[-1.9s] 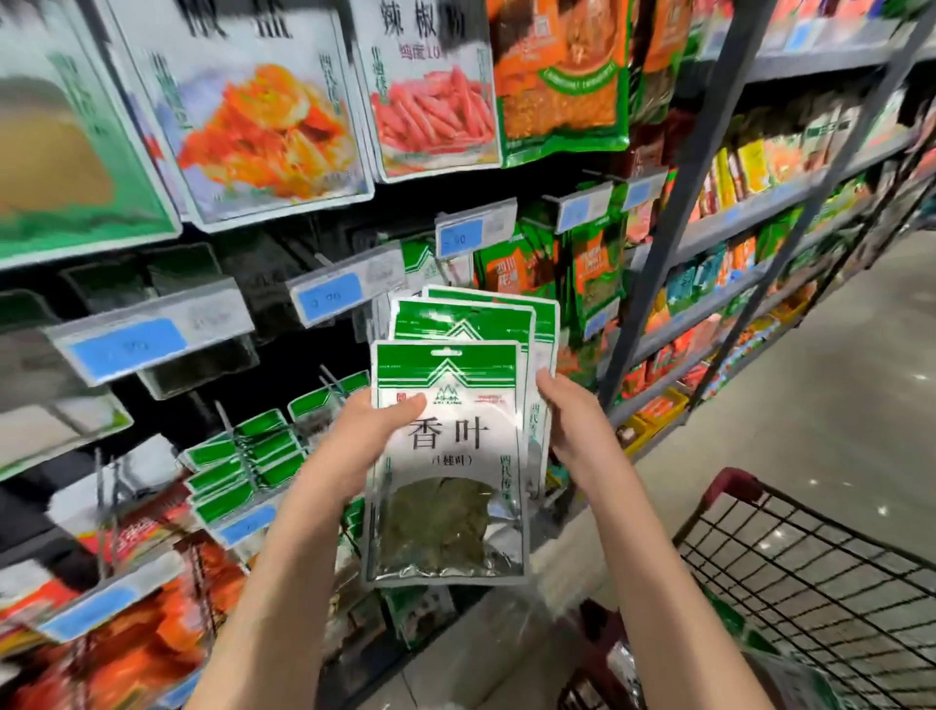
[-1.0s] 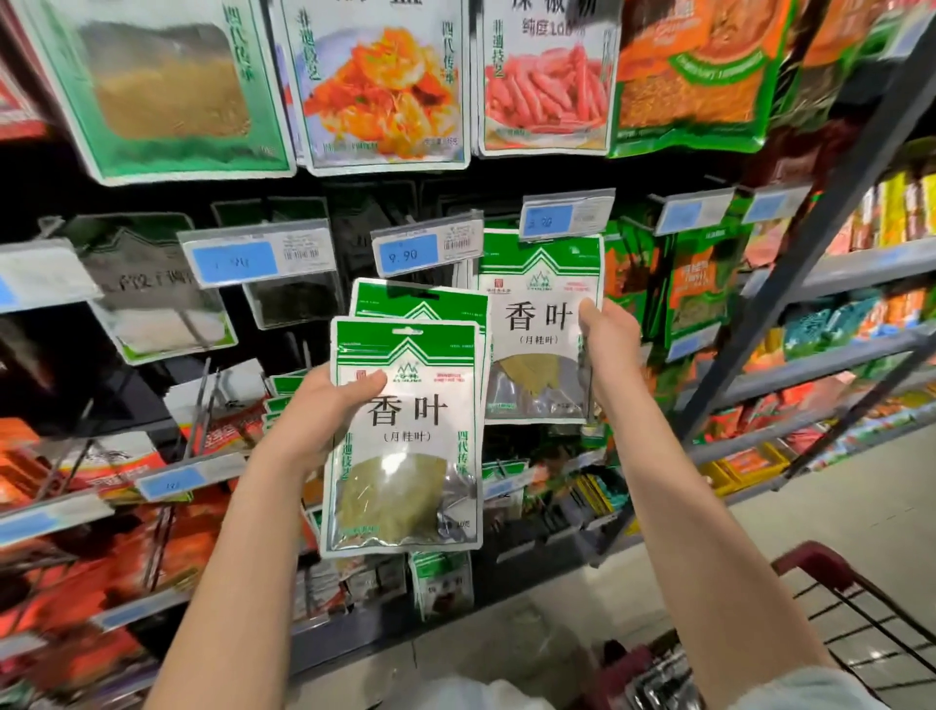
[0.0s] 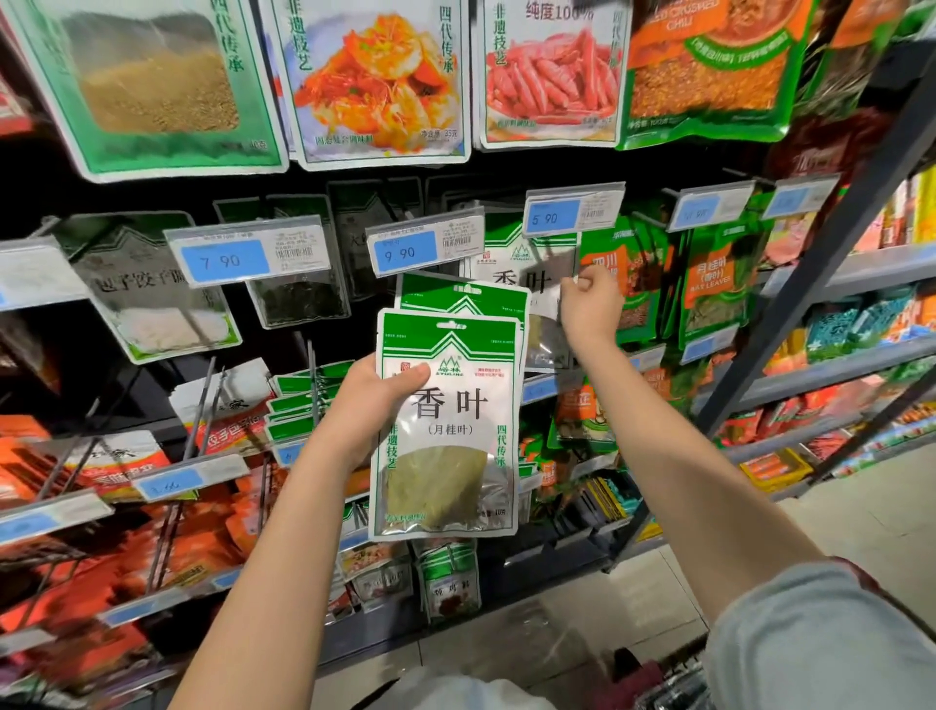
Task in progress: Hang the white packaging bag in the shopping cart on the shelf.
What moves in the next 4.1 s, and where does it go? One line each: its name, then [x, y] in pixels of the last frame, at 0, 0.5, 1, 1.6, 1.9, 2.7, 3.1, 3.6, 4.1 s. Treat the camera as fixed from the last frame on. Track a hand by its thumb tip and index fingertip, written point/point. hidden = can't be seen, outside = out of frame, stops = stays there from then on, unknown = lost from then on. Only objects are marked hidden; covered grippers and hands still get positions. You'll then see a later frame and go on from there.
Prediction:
white and green bay leaf packet: [526, 285] [524, 253] [524, 253] hidden hidden hidden hidden hidden hidden
white and green bay leaf packet: hidden hidden [557, 383] [554, 309] [542, 302] [528, 261] hidden hidden hidden
white and green bay leaf packet: hidden hidden hidden [475, 283] [469, 283] [524, 297] [555, 331] [551, 309] [531, 276]
white and green bay leaf packet: [446, 425] [481, 416] [463, 397] [445, 404] [442, 406] [484, 417] [469, 396] [464, 399] [469, 386]
left hand: [431, 369]/[433, 354] [463, 352]/[461, 338] [431, 337]/[428, 333] [423, 345]/[430, 328] [419, 345]/[423, 332] [461, 357]/[467, 345] [452, 337]/[457, 332] [446, 346]/[450, 334] [448, 343]/[453, 332]
right hand: [570, 280]/[566, 287] [546, 331]/[553, 334] [588, 312]/[565, 325] [612, 245]/[599, 272] [590, 257]/[592, 261] [546, 333]/[532, 326] [587, 273]/[584, 277] [585, 261]/[572, 283] [567, 276]/[567, 277]

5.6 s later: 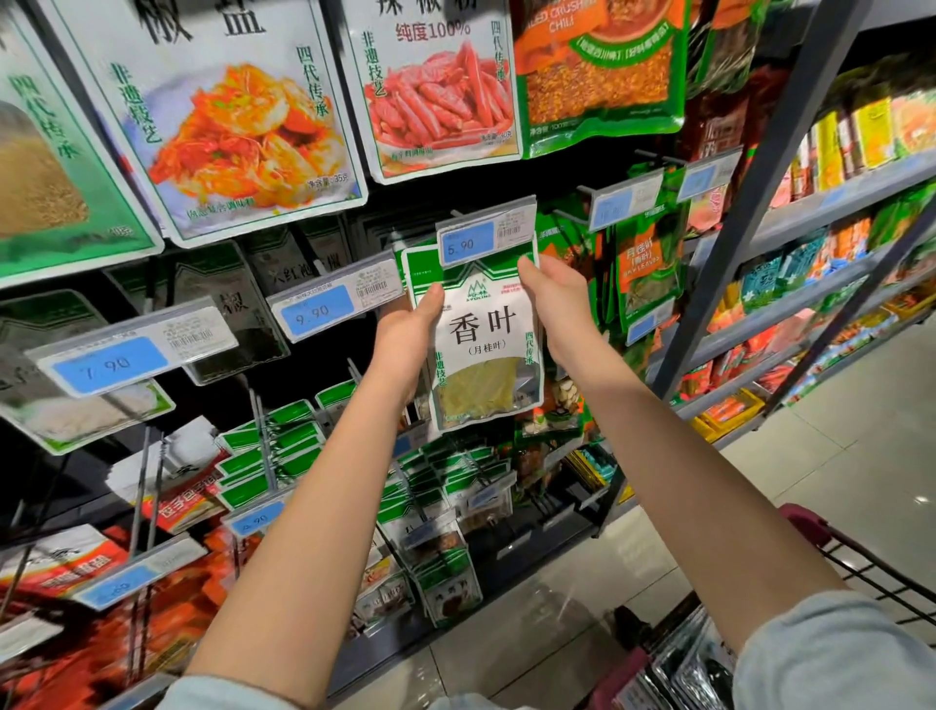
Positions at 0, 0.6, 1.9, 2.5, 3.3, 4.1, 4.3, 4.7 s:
left hand: [440, 281]/[431, 307] [436, 312]/[406, 311] [642, 509]/[644, 493] outside outside outside outside outside
right hand: [519, 258]/[523, 269] [495, 290]/[523, 263] [704, 501]/[693, 495] outside outside outside outside outside

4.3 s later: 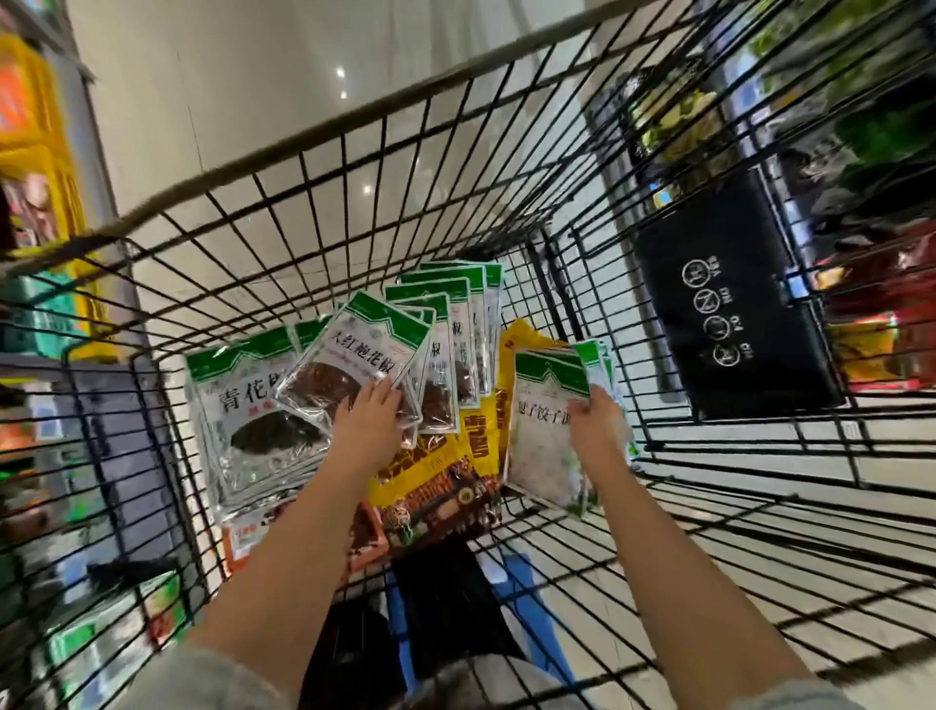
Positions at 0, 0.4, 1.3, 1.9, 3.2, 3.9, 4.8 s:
white and green dumpling seasoning packet: [547, 430] [543, 403] hidden hidden hidden hidden hidden
left hand: [400, 417]/[398, 380] [440, 385]/[422, 365] outside unknown
right hand: [578, 401]/[572, 402] [578, 363]/[586, 373] outside unknown

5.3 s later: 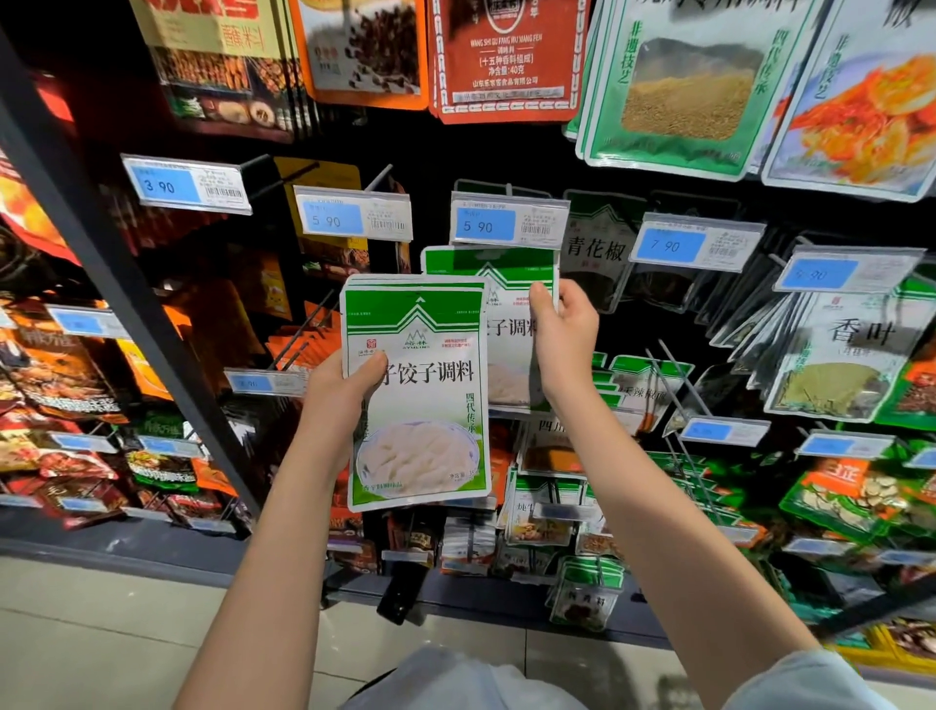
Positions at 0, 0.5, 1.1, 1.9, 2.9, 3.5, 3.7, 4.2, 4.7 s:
white and green dumpling seasoning packet: [502, 329] [511, 324] [505, 324] [504, 324] [507, 326] [511, 327] [509, 314] [523, 295] hidden
white and green dumpling seasoning packet: [418, 394] [422, 393] [414, 393] [408, 391] [420, 383] [426, 373] [420, 374] [423, 370] [434, 370]
left hand: [380, 351]/[389, 337] [387, 353]/[394, 337] [377, 349]/[386, 335] [372, 347]/[381, 334] [392, 348]/[402, 333] [399, 333]/[408, 324] [391, 331]/[399, 320] [396, 327]/[405, 324] [401, 328]/[410, 320]
right hand: [537, 285]/[529, 303] [550, 279]/[543, 291] [545, 282]/[536, 289] [539, 276]/[546, 281] [546, 290]/[534, 287] [543, 287]/[530, 293] [545, 269]/[535, 281] [552, 250]/[538, 270] [489, 316]/[475, 316]

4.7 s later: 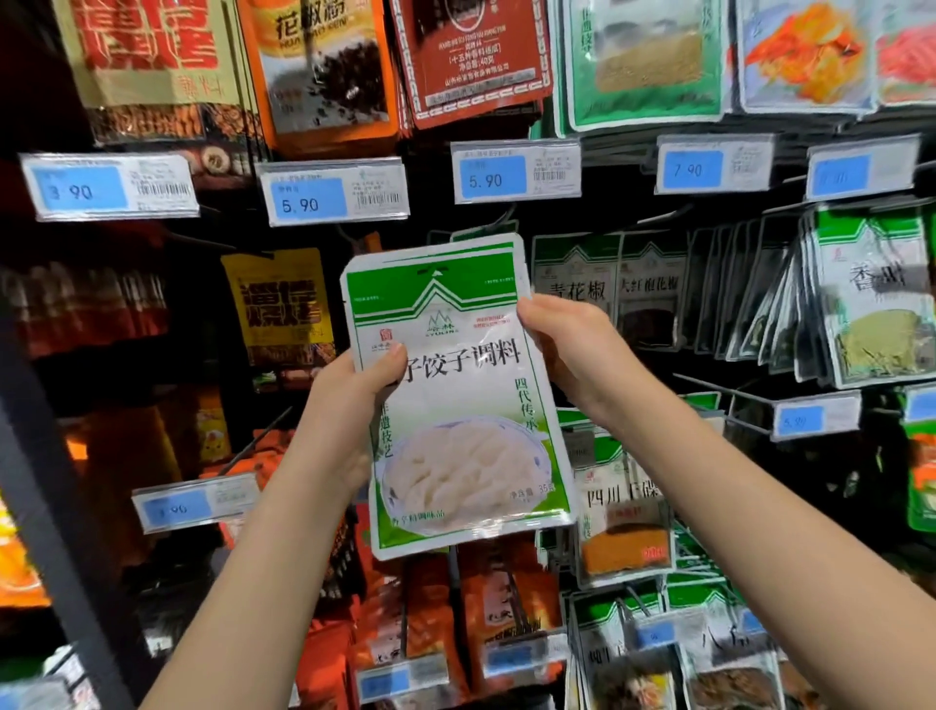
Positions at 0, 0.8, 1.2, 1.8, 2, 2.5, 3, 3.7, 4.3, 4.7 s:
white and green dumpling seasoning packet: hidden [528, 314] [533, 316] [535, 243] hidden hidden hidden hidden hidden hidden
white and green dumpling seasoning packet: hidden hidden hidden [515, 253] [547, 343] [540, 324] [536, 317] hidden hidden hidden
white and green dumpling seasoning packet: [456, 395] [427, 377] [425, 382] [456, 380] [460, 379] [439, 378] [436, 380] [520, 329] [521, 328] [500, 309]
left hand: [404, 342]/[415, 330] [369, 325]/[375, 313] [370, 322]/[381, 311] [400, 327]/[407, 320] [403, 322]/[410, 314] [389, 318]/[392, 310] [384, 319]/[390, 309] [460, 262]/[478, 266] [468, 274]/[463, 278] [472, 342]/[451, 278]
right hand: [511, 309]/[491, 322] [568, 239]/[571, 268] [575, 243]/[596, 270] [499, 282]/[495, 303] [529, 270]/[511, 282] [562, 248]/[558, 256] [562, 256]/[579, 277] [576, 231]/[563, 244] [566, 251]/[575, 248] [521, 315]/[565, 243]

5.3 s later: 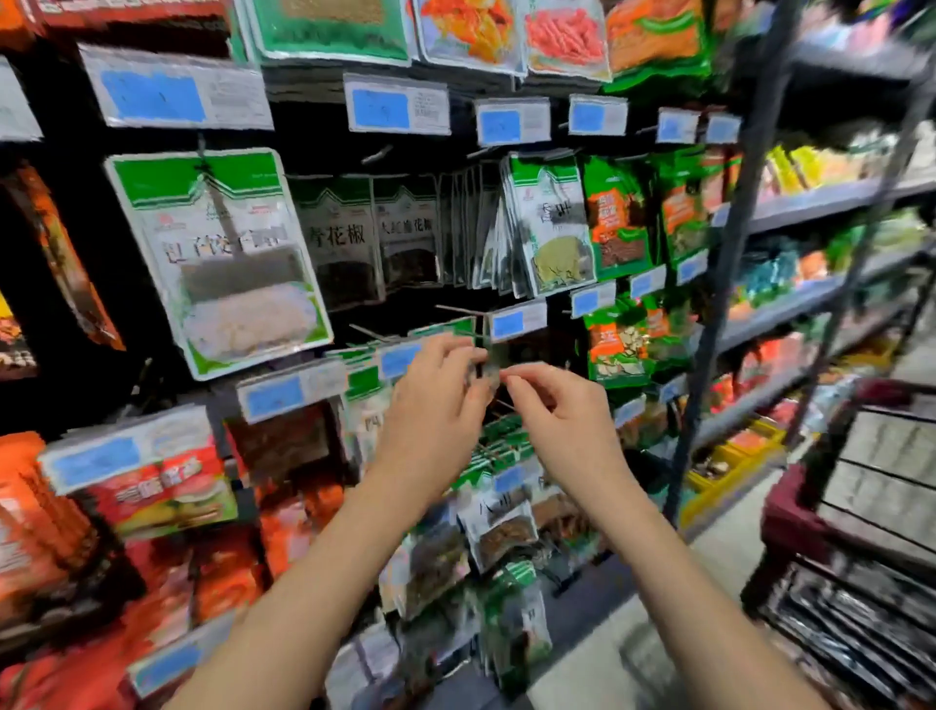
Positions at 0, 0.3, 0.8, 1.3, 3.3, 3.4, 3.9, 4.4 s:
black wire shopping cart: [856, 542] [856, 542] outside outside outside stops
left hand: [484, 376]/[481, 356] [812, 534]/[814, 498] outside outside outside outside outside outside
right hand: [509, 377]/[493, 379] [877, 531]/[856, 528] outside outside outside outside outside outside

